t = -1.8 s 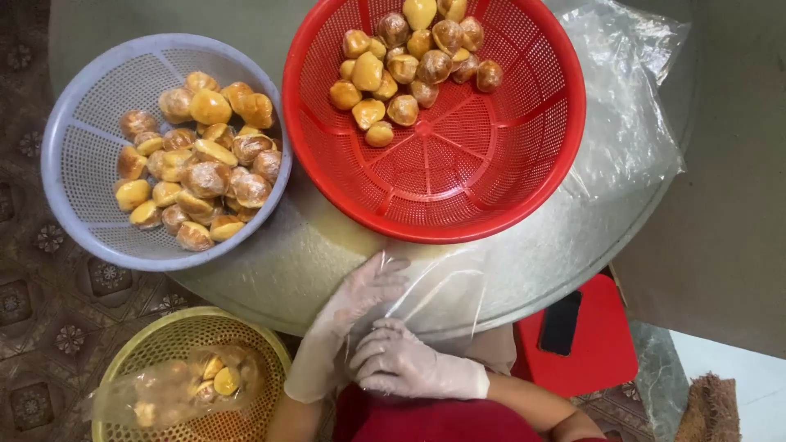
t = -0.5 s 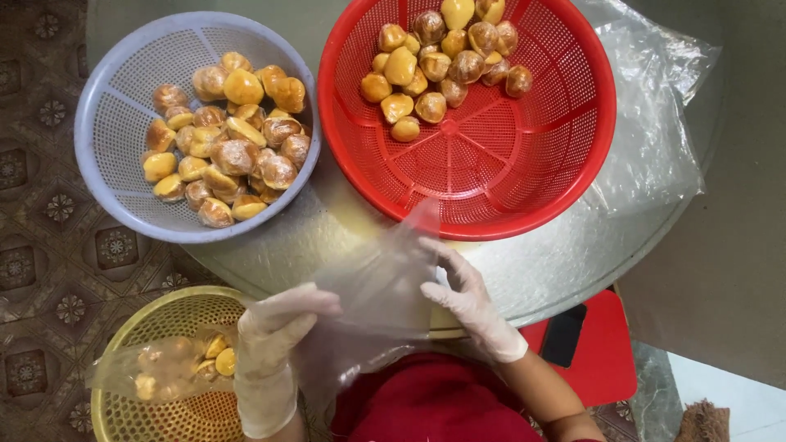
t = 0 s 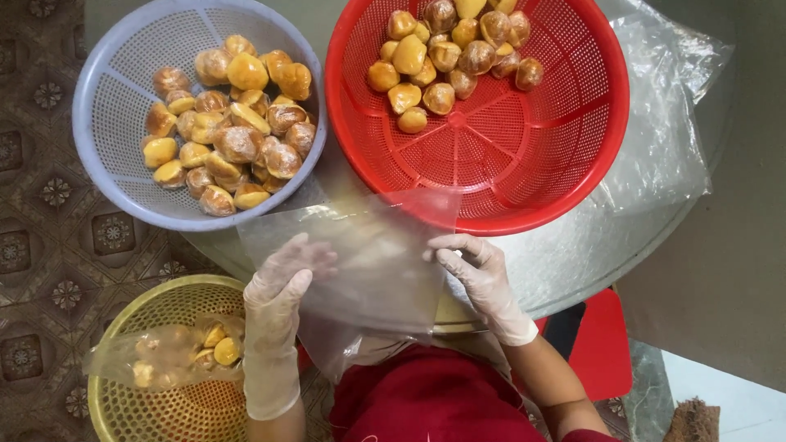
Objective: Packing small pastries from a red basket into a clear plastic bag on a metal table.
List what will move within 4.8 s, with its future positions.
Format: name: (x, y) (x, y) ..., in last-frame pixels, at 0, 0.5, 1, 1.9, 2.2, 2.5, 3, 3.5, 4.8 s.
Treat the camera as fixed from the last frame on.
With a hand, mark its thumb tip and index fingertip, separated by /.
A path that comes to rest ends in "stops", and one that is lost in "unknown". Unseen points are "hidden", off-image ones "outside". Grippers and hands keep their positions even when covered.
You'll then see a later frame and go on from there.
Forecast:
clear plastic bag: (356, 270) (264, 270) (302, 196) (420, 175) (434, 180) (441, 182) (443, 187) (448, 204) (428, 216)
left hand: (310, 272)/(302, 234) (224, 306)/(181, 275) (248, 202)/(191, 154) (409, 237)/(426, 229) (405, 270)/(421, 267) (402, 272)/(426, 277) (397, 238)/(429, 224) (368, 229)/(355, 196) (341, 266)/(360, 245)
right hand: (430, 257)/(427, 242) (413, 330)/(410, 275) (460, 304)/(473, 274) (480, 251)/(499, 257) (484, 241)/(508, 225) (490, 241)/(506, 228) (481, 244)/(490, 231) (492, 267)/(496, 251) (469, 283)/(447, 295)

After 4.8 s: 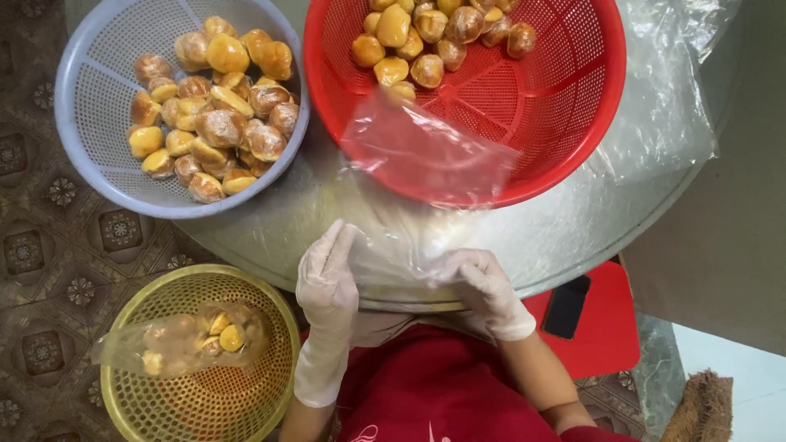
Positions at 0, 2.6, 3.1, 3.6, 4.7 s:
clear plastic bag: (418, 196) (438, 272) (421, 274) (425, 265) (445, 279)
left hand: (331, 251)/(349, 229) (350, 261)/(354, 230) (340, 254)/(367, 234) (363, 253)/(375, 223) (402, 263)/(413, 230)
right hand: (461, 263)/(440, 277) (473, 265)/(461, 294) (486, 268)/(470, 293) (473, 271)/(465, 238) (437, 323)/(425, 289)

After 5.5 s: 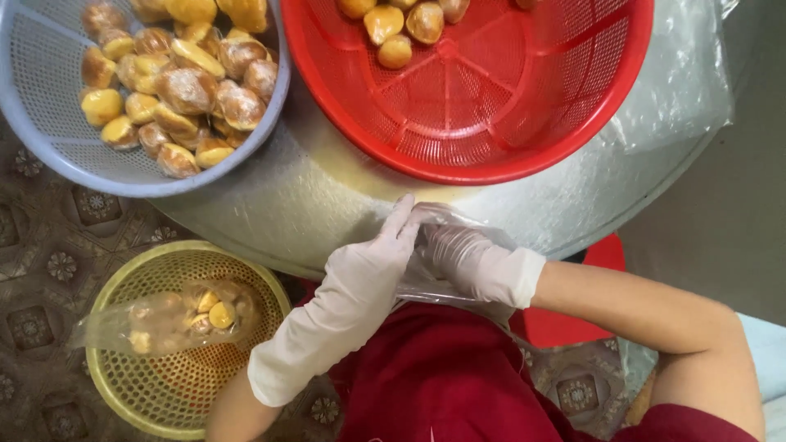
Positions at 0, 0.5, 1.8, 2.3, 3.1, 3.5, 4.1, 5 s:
clear plastic bag: (448, 255) (445, 254) (432, 251) (446, 242) (448, 245) (442, 246) (440, 251) (435, 249)
round golden pastry: hidden hidden outside outside outside (489, 36) (504, 108) (501, 109)
left hand: (391, 246)/(413, 215) (385, 257)/(421, 216) (386, 232)/(413, 200) (391, 226)/(404, 199) (402, 231)/(409, 199) (388, 232)/(401, 203) (390, 236)/(401, 208) (368, 246)/(400, 210)
right hand: (423, 263)/(420, 254) (434, 259)/(421, 249) (452, 255)/(433, 246) (484, 27)/outside outside (502, 30)/outside (519, 113)/(499, 75) (498, 130)/(499, 76)

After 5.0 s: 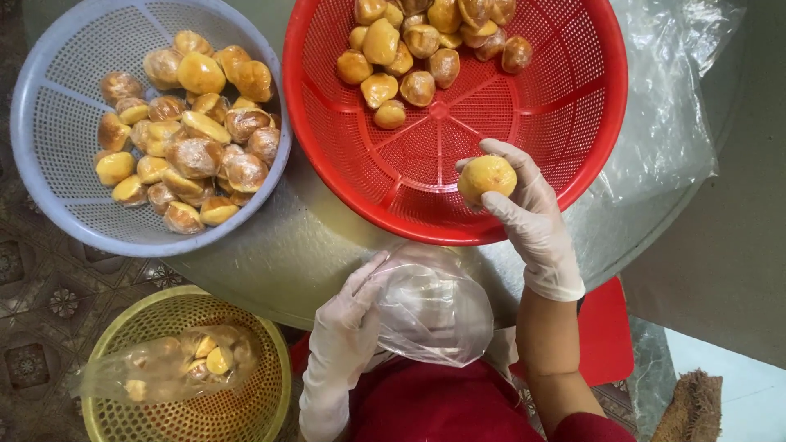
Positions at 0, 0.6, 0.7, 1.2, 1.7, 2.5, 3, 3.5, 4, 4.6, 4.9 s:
clear plastic bag: (430, 304) (427, 305) (427, 306) (429, 306) (428, 307) (448, 289) (436, 293) (435, 291) (418, 286) (428, 292) (429, 291)
round golden pastry: (486, 180) (486, 182) (486, 183) (487, 185) (488, 184) (427, 277) hidden hidden hidden (392, 281) (392, 281)
left hand: (364, 299)/(395, 268) (361, 307)/(388, 264) (362, 306)/(386, 264) (367, 304)/(387, 267) (365, 305)/(386, 267) (394, 297)/(425, 253) (394, 306)/(424, 270) (394, 306)/(420, 270) (404, 297)/(406, 274) (406, 313)/(404, 302) (452, 375)/(450, 325)
right hand: (485, 198)/(485, 146) (484, 200)/(484, 148) (486, 200)/(485, 149) (485, 201)/(485, 149) (485, 199)/(485, 149) (421, 295)/(421, 278) (390, 292)/(402, 271) (402, 287)/(407, 267) (421, 323)/(420, 298) (475, 293)/(460, 277) (482, 271)/(460, 263)

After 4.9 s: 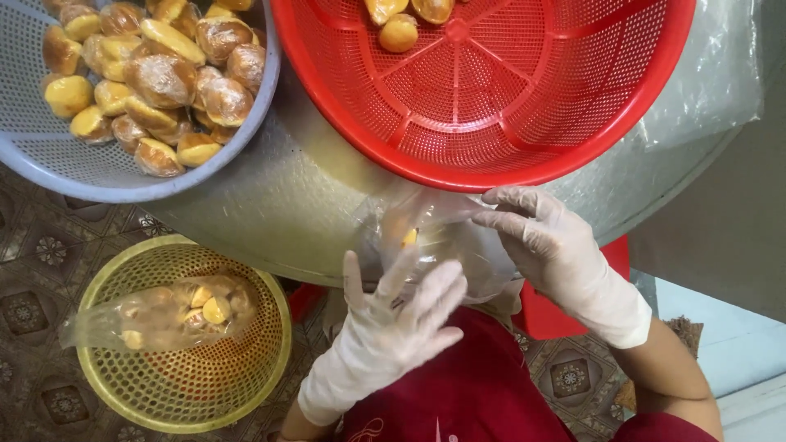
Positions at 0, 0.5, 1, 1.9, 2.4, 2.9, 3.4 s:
left hand: (461, 332)/(463, 282) (417, 279)/(426, 292) (420, 274)/(427, 289) (409, 279)/(410, 290) (413, 277)/(410, 284) (399, 269)/(412, 282) (403, 274)/(411, 286)
right hand: (500, 224)/(477, 216) (497, 247)/(487, 225) (467, 369)/(489, 334) (469, 37)/(447, 21) (399, 93)/(404, 81) (401, 261)/(381, 245) (394, 238)/(391, 236)

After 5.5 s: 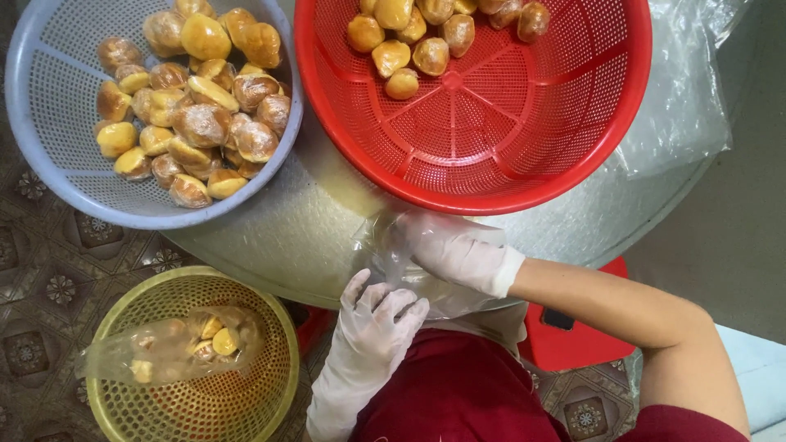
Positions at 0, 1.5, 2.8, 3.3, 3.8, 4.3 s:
clear plastic bag: (430, 264) (432, 259) (423, 247) (415, 247) stops
round golden pastry: (430, 55) (433, 57) (421, 268) (400, 250) (395, 249) hidden
left hand: (412, 296)/(425, 302) (408, 294)/(421, 300) (395, 293)/(415, 290) (407, 297)/(401, 284) (392, 291)/(404, 278) (395, 289)/(402, 279)
right hand: (419, 222)/(435, 215) (450, 70)/(436, 49) (418, 288)/(417, 273) (422, 222)/(379, 240) (374, 247)/(379, 257) (418, 216)/(408, 199)

